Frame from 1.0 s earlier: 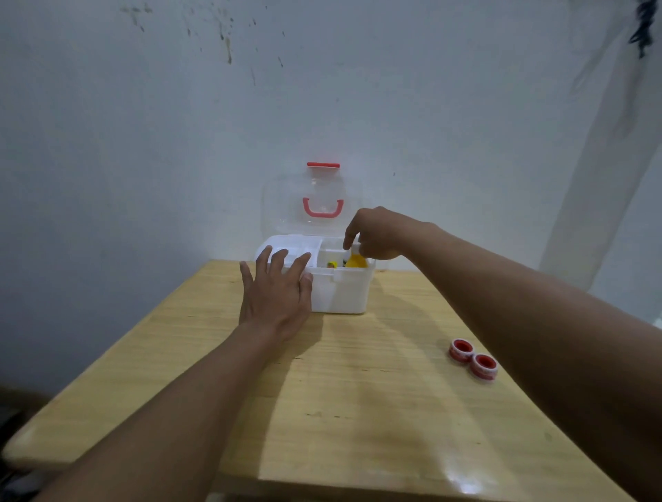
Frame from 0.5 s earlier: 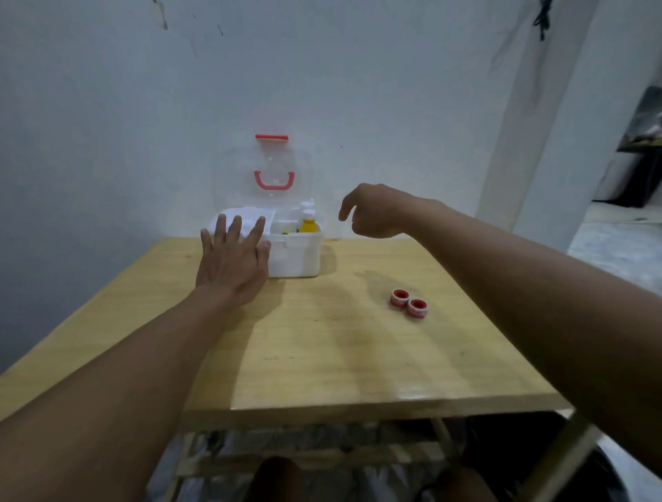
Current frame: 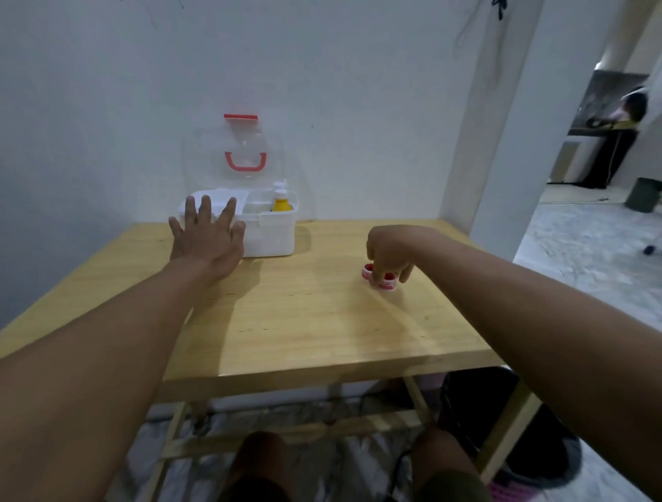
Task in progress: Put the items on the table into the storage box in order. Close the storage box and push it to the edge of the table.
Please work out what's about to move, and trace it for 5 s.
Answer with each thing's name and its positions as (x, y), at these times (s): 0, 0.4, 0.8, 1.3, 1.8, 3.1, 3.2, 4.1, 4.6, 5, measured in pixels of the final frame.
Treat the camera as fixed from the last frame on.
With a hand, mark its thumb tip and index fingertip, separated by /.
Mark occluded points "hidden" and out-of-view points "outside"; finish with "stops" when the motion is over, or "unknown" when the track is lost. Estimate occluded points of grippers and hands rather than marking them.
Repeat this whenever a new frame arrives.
pair of red and white tape rolls: (379, 277) (360, 268) (316, 205) (234, 175) (207, 193) (207, 198) stops
white first aid box with clear lid and red latch: (246, 225) (246, 225) (246, 225) (246, 225) (246, 225) (246, 225) (246, 225) (239, 212) (240, 218) (240, 218)
left hand: (238, 221)/(229, 197) (236, 224)/(230, 198) (222, 226)/(214, 202) (213, 221)/(203, 195) (209, 223)/(196, 191) (225, 199)/(215, 178) (224, 185)/(213, 163) (195, 138)/(200, 145) (208, 180)/(207, 185) (214, 183)/(210, 180)
right hand: (372, 288)/(379, 262) (356, 268)/(355, 257) (307, 207)/(314, 201) (229, 174)/(233, 174) (203, 191)/(197, 184) (237, 138)/(245, 139) (245, 126)/(255, 122) (261, 149)/(274, 140) (250, 183)/(277, 179) (255, 186)/(278, 180)

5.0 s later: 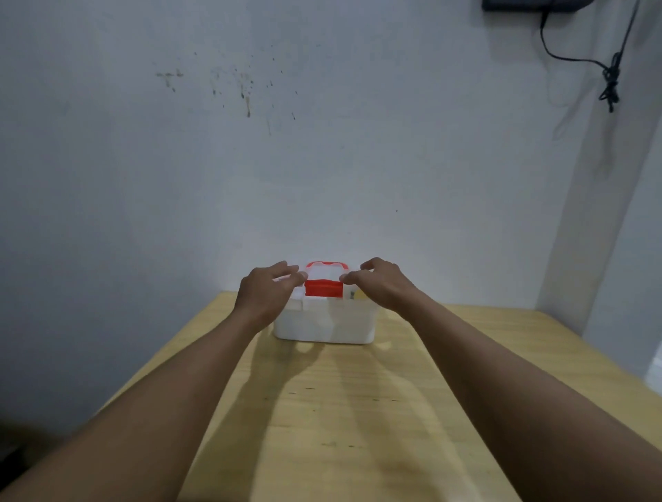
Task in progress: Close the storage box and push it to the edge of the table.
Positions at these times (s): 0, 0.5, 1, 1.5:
white first aid box with clear lid and red latch: (325, 305) (323, 307) (320, 307) (355, 301)
left hand: (305, 272)/(300, 265) (318, 314)/(297, 270) (299, 323)/(284, 269) (330, 315)/(316, 263)
right hand: (342, 275)/(362, 266) (330, 311)/(359, 269) (347, 329)/(362, 271) (388, 322)/(398, 265)

